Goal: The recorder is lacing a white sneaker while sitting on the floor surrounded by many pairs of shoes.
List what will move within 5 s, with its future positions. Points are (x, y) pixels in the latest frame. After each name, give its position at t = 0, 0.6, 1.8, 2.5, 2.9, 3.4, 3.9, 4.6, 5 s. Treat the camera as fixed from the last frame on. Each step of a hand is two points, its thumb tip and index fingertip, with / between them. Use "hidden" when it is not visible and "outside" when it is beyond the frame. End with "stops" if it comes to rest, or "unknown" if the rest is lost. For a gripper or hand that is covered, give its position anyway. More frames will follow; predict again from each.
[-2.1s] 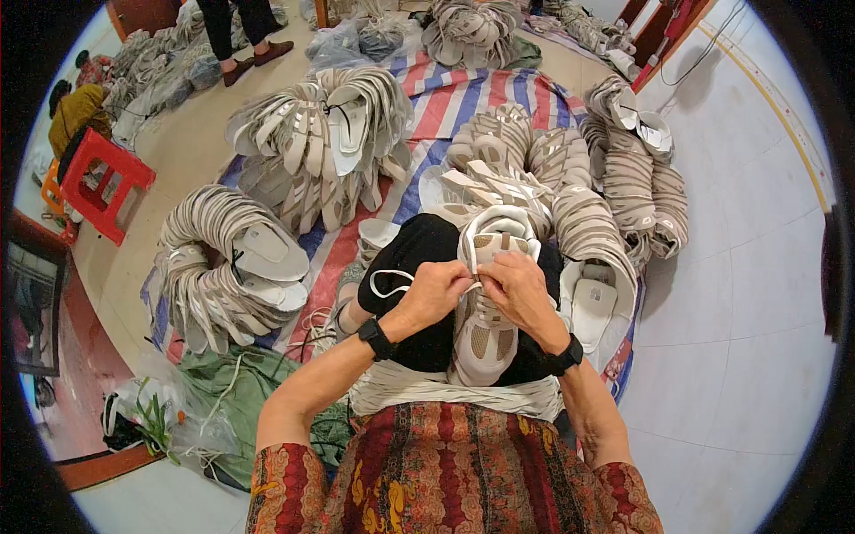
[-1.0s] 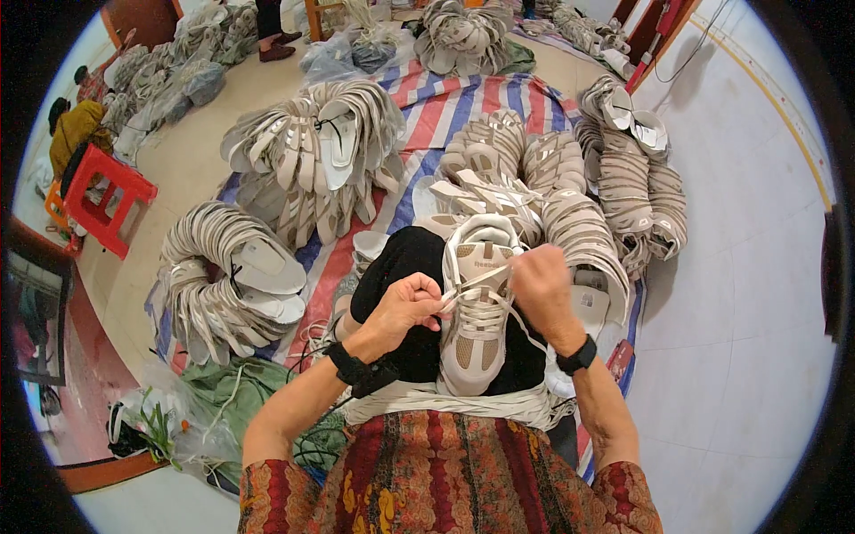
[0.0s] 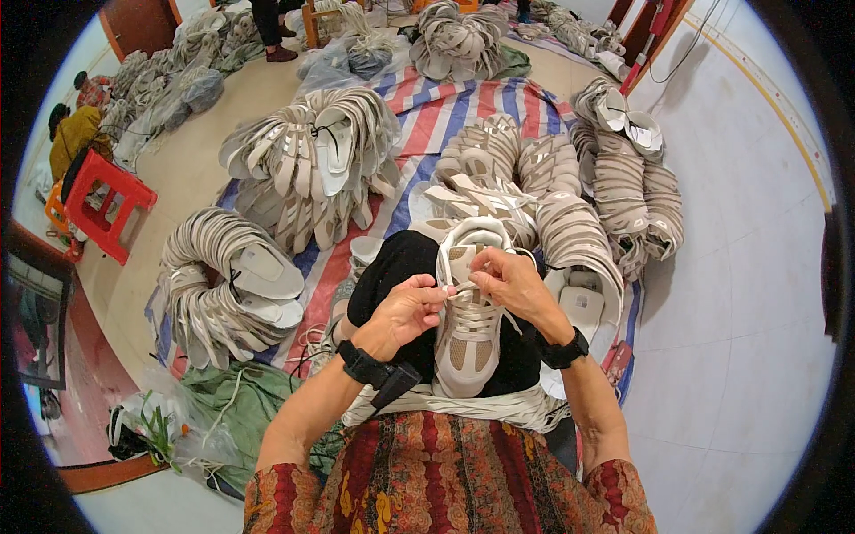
left hand: (444, 289)/(435, 283) (414, 298)/(410, 293) (477, 284)/(474, 284) (431, 272)/(429, 251) (421, 251)/(414, 234) (349, 263)/(348, 249) (373, 279)/(367, 288) (243, 306)/(241, 303) (386, 236)/(390, 226)
right hand: (473, 276)/(476, 272) (508, 258)/(501, 255) (499, 294)/(501, 273) (509, 324)/(520, 310) (530, 306)/(530, 309) (506, 289)/(508, 271) (581, 286)/(580, 285) (695, 362)/(702, 355) (525, 294)/(521, 279)

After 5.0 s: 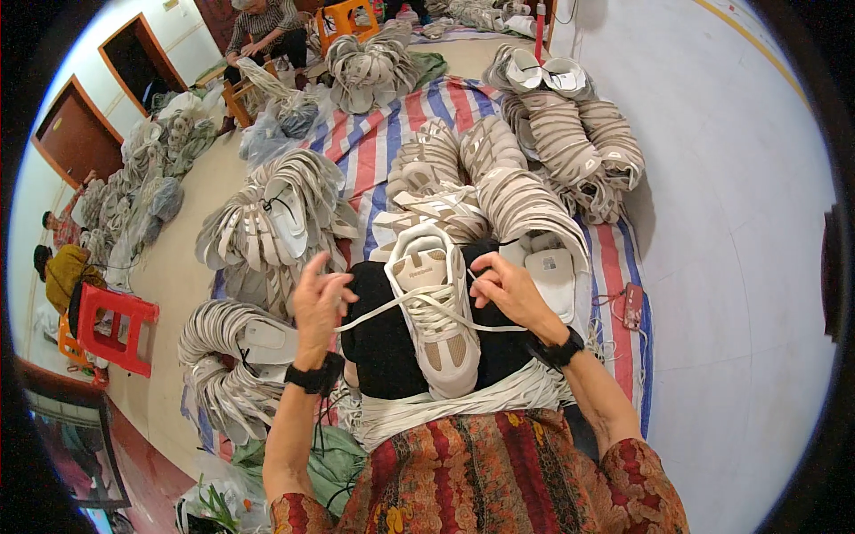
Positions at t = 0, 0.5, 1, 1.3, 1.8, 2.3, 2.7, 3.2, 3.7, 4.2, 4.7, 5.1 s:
left hand: (338, 276)/(341, 266) (445, 271)/(450, 270) (382, 278)/(386, 279) (404, 304)/(409, 308) (401, 292)/(399, 296) (407, 298)/(403, 301) (385, 301)/(370, 276) (452, 281)/(449, 279) (268, 296)/(263, 299) (388, 291)/(382, 276) (344, 331)/(347, 329) (309, 351)/(307, 345)
right hand: (483, 280)/(475, 267) (467, 282)/(467, 284) (457, 265)/(459, 258) (422, 292)/(417, 285) (421, 300)/(412, 291) (438, 272)/(443, 270) (560, 271)/(552, 256) (464, 281)/(446, 257) (458, 270)/(445, 256) (469, 300)/(472, 296) (545, 263)/(545, 259) (614, 253)/(609, 239)

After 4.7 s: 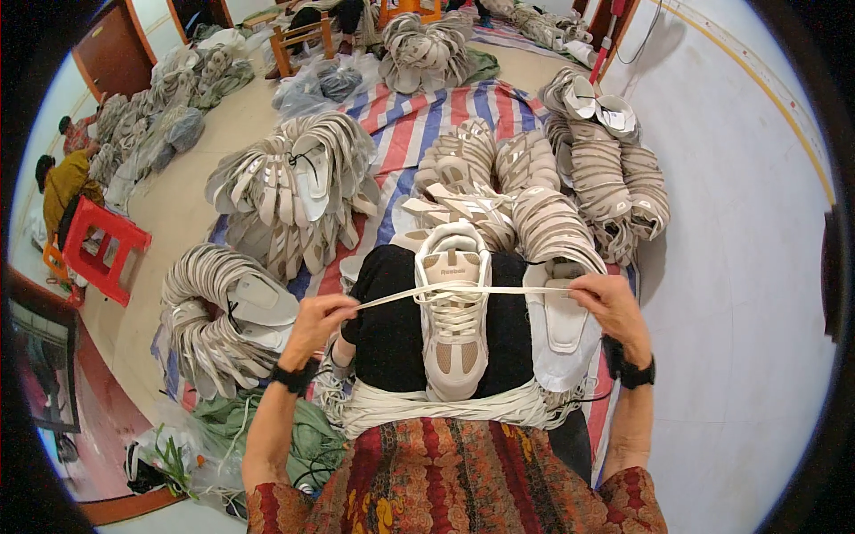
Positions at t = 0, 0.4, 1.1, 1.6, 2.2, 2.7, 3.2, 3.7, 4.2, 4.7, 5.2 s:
white shoelace: (453, 296) (460, 294) (457, 300) (463, 306) (449, 301) (448, 307) (449, 304) (458, 294) (469, 308) (458, 294) (454, 292)
left hand: (354, 308)/(357, 307) (307, 319)/(307, 313) (405, 249)/(410, 238) (471, 264)/(475, 269) (401, 270)/(405, 269) (426, 285)/(427, 293) (424, 282)/(418, 285) (426, 289)/(419, 287) (476, 274)/(478, 270) (413, 259)/(409, 254) (398, 300)/(406, 277)
right hand: (575, 292)/(574, 289) (643, 301)/(643, 288) (501, 289)/(494, 284) (492, 283)/(490, 283) (457, 279)/(456, 270) (450, 282)/(445, 272) (444, 282)/(445, 277) (549, 236)/(555, 230) (497, 281)/(495, 275) (497, 277)/(496, 276) (493, 302)/(487, 280)

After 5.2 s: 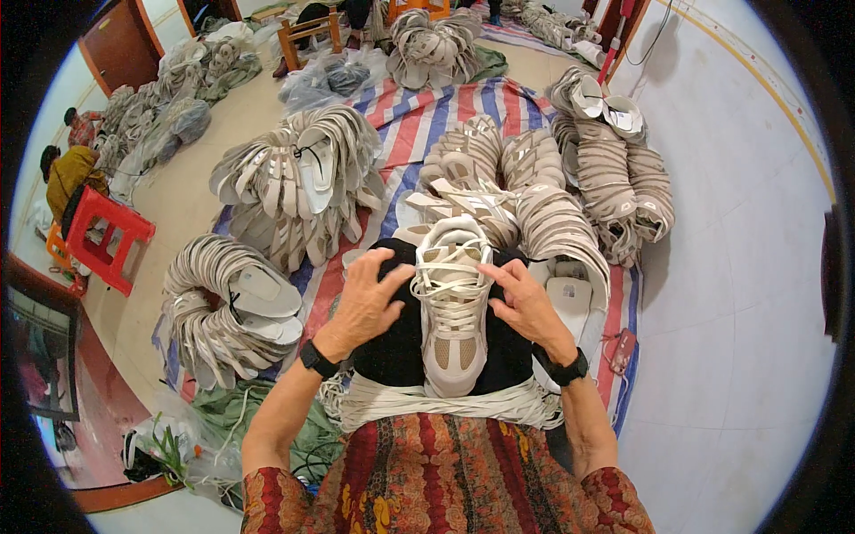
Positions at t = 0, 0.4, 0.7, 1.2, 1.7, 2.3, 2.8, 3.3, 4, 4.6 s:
white and beige sneaker upper: (454, 306) (454, 309) (457, 302) (465, 316) (472, 288) (547, 287) (529, 336) (516, 326) (539, 338) (552, 347)
white shoelace: (452, 287) (453, 289) (455, 284) (463, 301) hidden hidden hidden hidden hidden hidden
left hand: (395, 295)/(404, 272) (417, 298)/(419, 289) (425, 313)/(421, 303) (460, 234)/(455, 236) (477, 227)/(460, 231) (473, 257)/(466, 226) (486, 169)/(477, 158) (552, 291)/(588, 248) (547, 257)/(584, 234) (392, 181)/(390, 178)
right hand: (491, 298)/(485, 275) (479, 320)/(492, 316) (484, 310)/(495, 299) (470, 283)/(469, 269) (468, 243)/(479, 249) (571, 233)/(557, 212) (566, 339)/(565, 341) (547, 343)/(549, 343) (578, 354)/(611, 323) (586, 318)/(599, 290)

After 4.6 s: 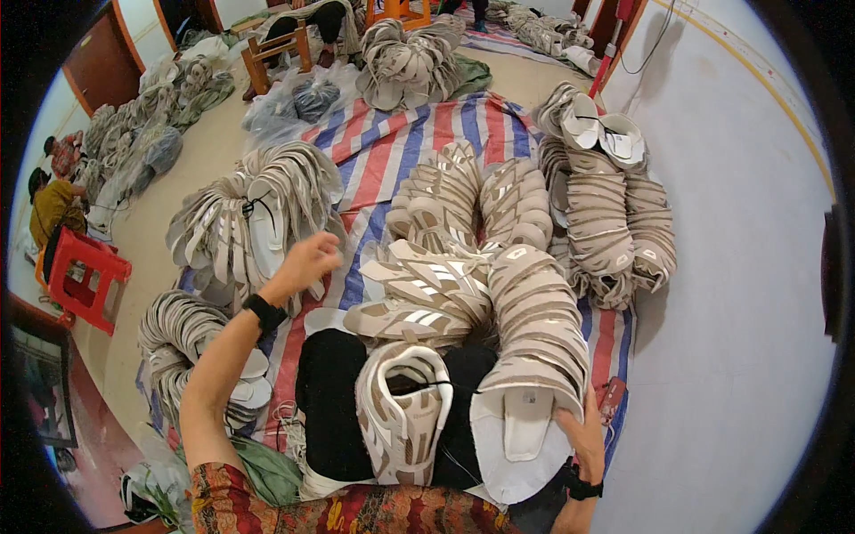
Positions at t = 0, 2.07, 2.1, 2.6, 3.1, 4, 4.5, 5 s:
white and beige sneaker upper: (524, 430) (510, 354) stops
white and beige sneaker upper: (403, 414) (398, 421) (397, 420) (392, 407) (387, 422) stops
white shoelace: hidden hidden hidden hidden hidden (491, 451) (424, 459) (429, 448)
stack of nested sneaker uppers: (537, 334) (479, 261) stops
left hand: (341, 255)/(341, 246) (368, 361)/(387, 331) (370, 359)/(389, 328) (369, 335)/(379, 301) (313, 412)/(314, 401) (398, 490)/(404, 494) (391, 472)/(395, 476) (435, 473)/(433, 470)
right hand: (561, 410)/(580, 372) (403, 379)/(425, 359) (403, 374)/(429, 361) (436, 410)/(449, 392) (446, 482)/(454, 480) (625, 363)/(631, 360) (458, 447)/(460, 445) (456, 467)/(444, 446)

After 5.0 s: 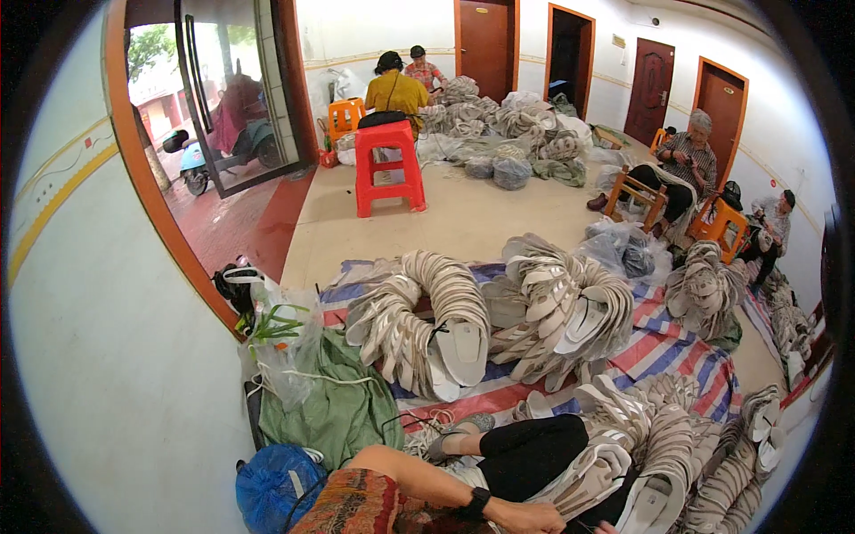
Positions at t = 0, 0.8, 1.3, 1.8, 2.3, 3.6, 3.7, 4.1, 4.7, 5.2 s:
white and beige sneaker upper: (583, 486) (577, 499) stops
white shoelace: (557, 531) (568, 527) (582, 516) (558, 520) hidden (563, 516) stops
left hand: outside (596, 478)/(616, 449) (599, 472)/(613, 437) (596, 470)/(610, 449) (594, 466)/(609, 451) (566, 475)/(557, 471) (552, 490)/(543, 486) (551, 499)/(541, 496) stops
right hand: outside/(602, 528) (566, 532)/(565, 529) (582, 522)/(579, 521) (562, 524)/(561, 524) (608, 488)/(612, 486) (566, 520)/(567, 520) (564, 520)/(565, 519) (559, 520)/(560, 521) stops

